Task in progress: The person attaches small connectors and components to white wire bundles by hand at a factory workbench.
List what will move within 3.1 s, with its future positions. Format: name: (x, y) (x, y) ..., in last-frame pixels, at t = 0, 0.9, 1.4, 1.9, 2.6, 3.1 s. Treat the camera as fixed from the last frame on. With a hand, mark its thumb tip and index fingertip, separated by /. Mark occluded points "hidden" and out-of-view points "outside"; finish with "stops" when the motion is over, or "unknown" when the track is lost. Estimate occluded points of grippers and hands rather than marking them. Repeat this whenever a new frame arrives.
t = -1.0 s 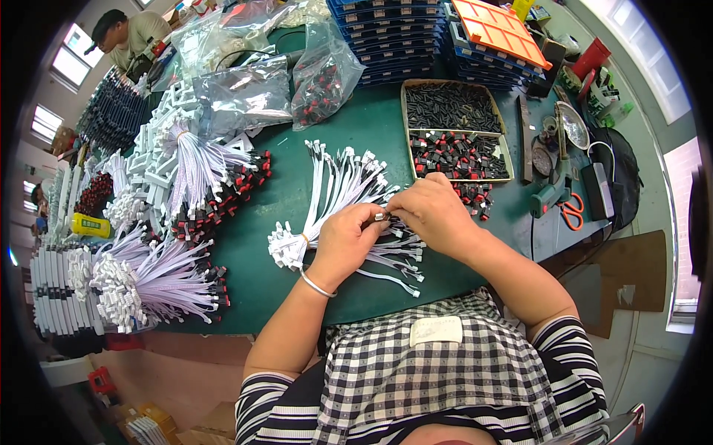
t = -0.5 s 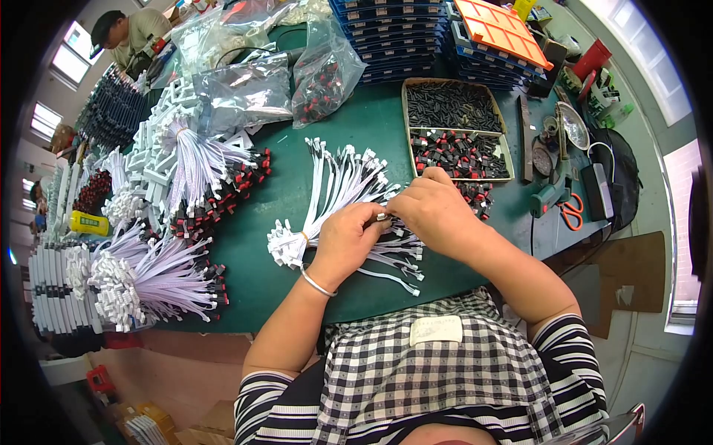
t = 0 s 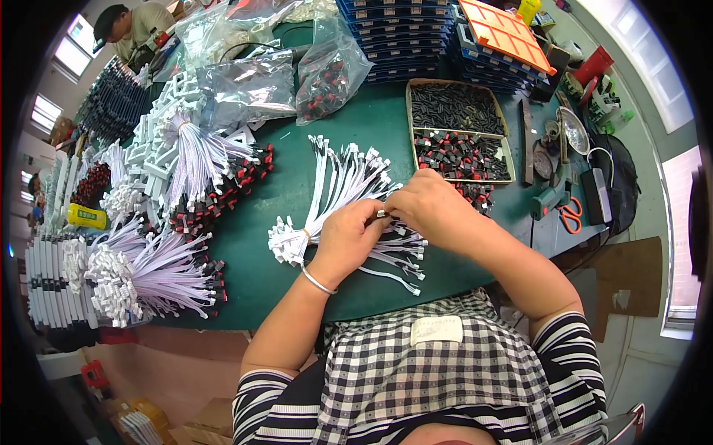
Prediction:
white wire bundle tied with a rubber band: (339, 200) (339, 199) (338, 199) (337, 200) (342, 200) (344, 216)
left hand: (386, 221)/(384, 210) (387, 229)/(381, 214) (385, 229)/(382, 215) (388, 227)/(386, 215) (377, 238)/(384, 219) (357, 265)/(356, 257)
right hand: (397, 215)/(393, 210) (398, 218)/(393, 209) (398, 223)/(396, 216) (400, 219)/(401, 215) (456, 114)/(460, 114) (504, 211)/(505, 207)

